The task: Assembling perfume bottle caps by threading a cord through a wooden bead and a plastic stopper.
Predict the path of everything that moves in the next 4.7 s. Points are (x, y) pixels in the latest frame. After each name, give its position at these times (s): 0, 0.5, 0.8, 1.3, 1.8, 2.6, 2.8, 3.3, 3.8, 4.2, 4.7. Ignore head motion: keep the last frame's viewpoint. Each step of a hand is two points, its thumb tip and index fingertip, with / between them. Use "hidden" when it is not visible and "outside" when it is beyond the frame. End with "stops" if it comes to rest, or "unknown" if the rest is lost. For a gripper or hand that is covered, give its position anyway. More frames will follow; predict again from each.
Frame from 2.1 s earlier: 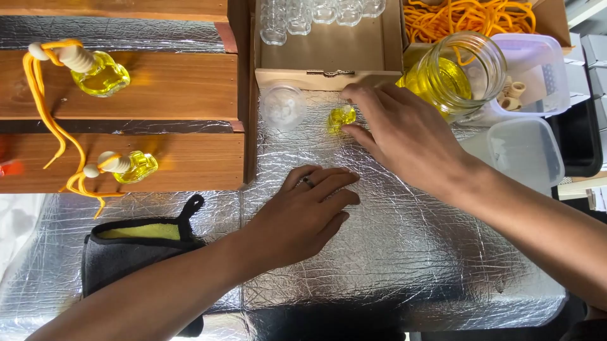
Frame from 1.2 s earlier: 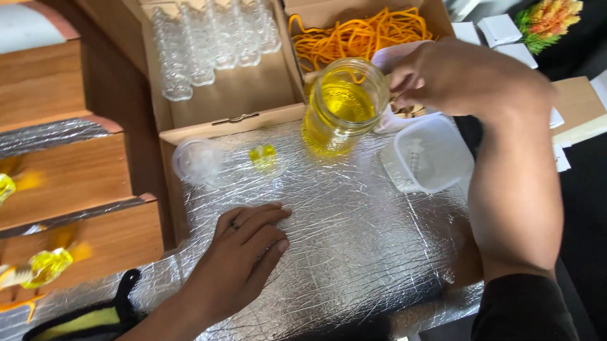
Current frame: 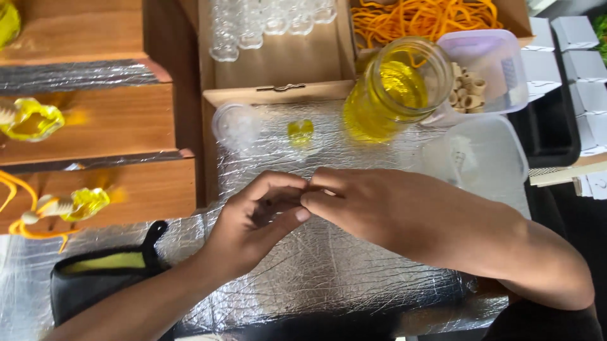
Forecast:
ribbed wooden bottle cap: (394, 140) (303, 203) (315, 213) (305, 207) (310, 204) (285, 196) (293, 201) (289, 192) (281, 186) (286, 184) (294, 191)
orange cord: hidden hidden hidden hidden outside (339, 223) (344, 224) (325, 207) (349, 190) (358, 217) (353, 215)
left hand: (305, 217)/(308, 189) (300, 217)/(311, 195) (313, 227)/(319, 209) (307, 218)/(312, 199) (308, 217)/(316, 199) (291, 207)/(287, 194) (301, 211)/(306, 177) (290, 199)/(296, 175) (278, 188)/(294, 170) (281, 189)/(286, 169) (287, 196)/(302, 177)
right hand: (348, 222)/(318, 218) (359, 173)/(346, 153) (446, 33)/(446, 23) (396, 37)/(447, 26) outside (330, 207)/(327, 187) (322, 194)/(320, 169) (293, 257)/(286, 256) (302, 231)/(295, 225) (317, 197)/(302, 192) (320, 197)/(311, 191)

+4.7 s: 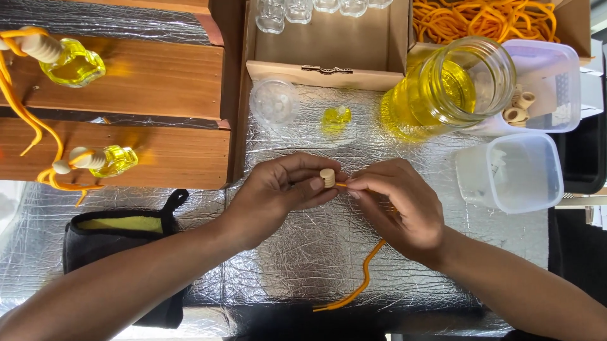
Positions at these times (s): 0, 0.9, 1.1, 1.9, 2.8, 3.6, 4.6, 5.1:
ribbed wooden bottle cap: (327, 177) (334, 181) (335, 183) (338, 188) (337, 193) (337, 199) (336, 197) (333, 196)
orange cord: (391, 210) (379, 243) (383, 240) stops
left hand: (320, 181)/(336, 164) (334, 199)/(333, 172) (334, 195)/(332, 174) (334, 196)/(337, 177) (333, 198)/(337, 182) (334, 213)/(339, 195) (333, 212)/(335, 195) (331, 213)/(341, 172)
right hand: (357, 187)/(351, 180) (352, 180)/(346, 179) (350, 177)/(342, 172) (345, 182)/(335, 177) (348, 184)/(339, 186) (353, 190)/(344, 190) stops

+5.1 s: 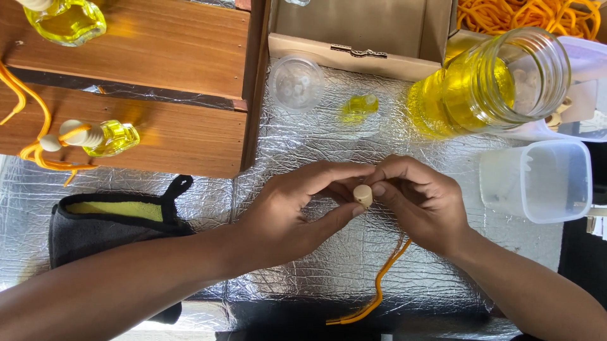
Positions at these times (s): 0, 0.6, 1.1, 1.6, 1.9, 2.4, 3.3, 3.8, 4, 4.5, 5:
ribbed wooden bottle cap: (362, 195) (354, 184) (354, 189) (361, 191) (363, 197) (357, 183) (364, 185) (375, 179) (383, 167) (367, 183) (380, 171)
orange cord: (407, 243) (416, 213) (415, 215) (411, 248) (412, 249) (410, 245) (418, 254) (424, 244) (411, 226) (416, 247) (405, 224)
left hand: (360, 214)/(373, 169) (360, 204)/(362, 183) (359, 208)/(359, 190) (361, 207)/(359, 190) (363, 208)/(360, 198) (355, 198)/(358, 179) (354, 191)/(359, 184) (348, 186)/(347, 184) (348, 183)/(343, 184) (357, 190)/(360, 188) (360, 194)/(363, 194)
right hand: (374, 189)/(369, 184) (377, 201)/(382, 194) (364, 206)/(372, 198) (371, 194)/(364, 185) (372, 197)/(361, 187) (361, 204)/(362, 169) (360, 199)/(366, 175) (371, 190)/(376, 171) (381, 179)/(384, 166) (365, 197)/(368, 176) (384, 184)/(378, 170)

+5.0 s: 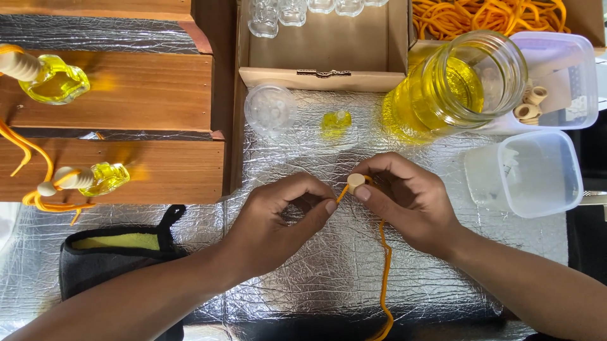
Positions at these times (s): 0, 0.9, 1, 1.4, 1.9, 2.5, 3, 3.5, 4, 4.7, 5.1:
ribbed wooden bottle cap: (356, 182) (343, 196) (342, 197) (344, 201) (347, 195) (344, 201) (346, 202) (344, 201) (357, 184) (337, 223) (340, 228)
orange cord: (382, 232) (382, 245) (380, 245) (380, 245) (372, 234) (366, 235) (366, 206) (361, 203) (343, 181) (370, 221) (365, 218)
left hand: (333, 207)/(337, 207) (335, 210)/(336, 204) (333, 209)/(337, 205) (331, 207)/(334, 207) (321, 200)/(328, 196) (327, 201)/(328, 207) (321, 193)/(322, 188) (330, 202)/(336, 202) (314, 187)/(325, 195) (331, 211)/(335, 194) (333, 222)/(341, 200)
right hand: (360, 194)/(354, 182) (347, 210)/(342, 195) (345, 213)/(339, 190) (344, 216)/(340, 190) (349, 208)/(345, 182) (344, 213)/(342, 190) (343, 214)/(345, 190) (345, 211)/(344, 191) (356, 195)/(358, 174) (330, 234)/(342, 214) (333, 238)/(345, 214)

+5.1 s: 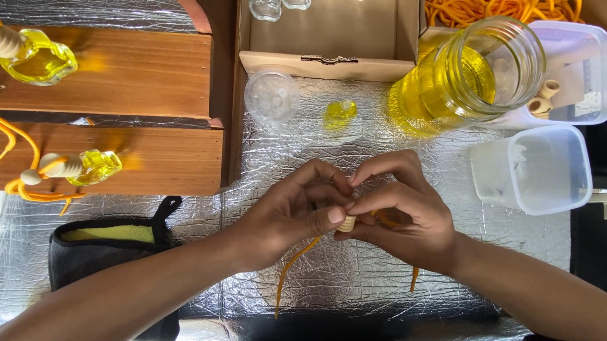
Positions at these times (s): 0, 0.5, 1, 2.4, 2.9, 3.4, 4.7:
ribbed wooden bottle cap: (346, 224) (343, 217) (363, 171) (345, 190) (343, 189) (339, 215) (375, 150)
orange cord: (373, 214) (322, 225) (355, 170) (335, 201) (334, 188) (329, 214) (367, 149)
left hand: (340, 217)/(347, 194) (340, 208)/(336, 190) (348, 218)/(343, 208) (336, 193)/(338, 193) (332, 193)/(330, 197) (324, 191)/(329, 192) (353, 241)/(362, 238)
right hand: (339, 234)/(352, 210) (343, 224)/(347, 208) (369, 172)/(367, 159) (350, 196)/(351, 184) (349, 191)/(350, 183) (346, 224)/(344, 207) (386, 151)/(392, 148)

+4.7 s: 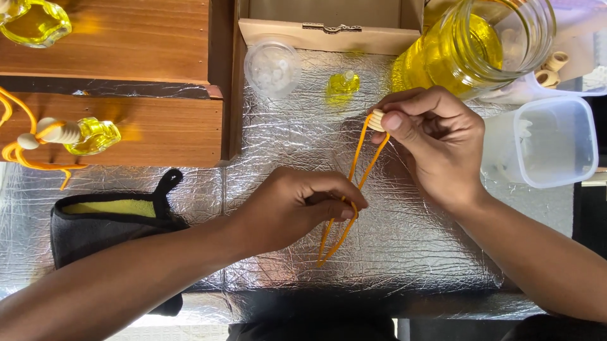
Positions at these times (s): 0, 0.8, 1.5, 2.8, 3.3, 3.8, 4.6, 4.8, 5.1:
ribbed wooden bottle cap: (377, 120) (377, 117) (347, 161) (341, 190) (344, 196) (357, 162) (367, 125) (369, 120) (370, 120)
orange cord: (369, 118) (370, 115) (339, 158) (358, 203) (328, 202) (349, 162) (360, 123) (361, 118) (363, 117)
left hand: (353, 213)/(363, 209) (357, 239)/(357, 229) (335, 165)/(337, 168) (338, 179)/(336, 174) (341, 189)/(334, 179) (350, 199)/(336, 188) (355, 225)/(357, 213) (353, 230)/(349, 225) (353, 242)/(353, 235)
right hand: (388, 120)/(395, 118) (387, 116)/(397, 113) (353, 168)/(355, 156) (349, 199)/(351, 182) (354, 200)/(354, 182) (366, 169)/(375, 157) (375, 125)/(383, 119) (379, 120)/(386, 114) (378, 117)/(383, 107)

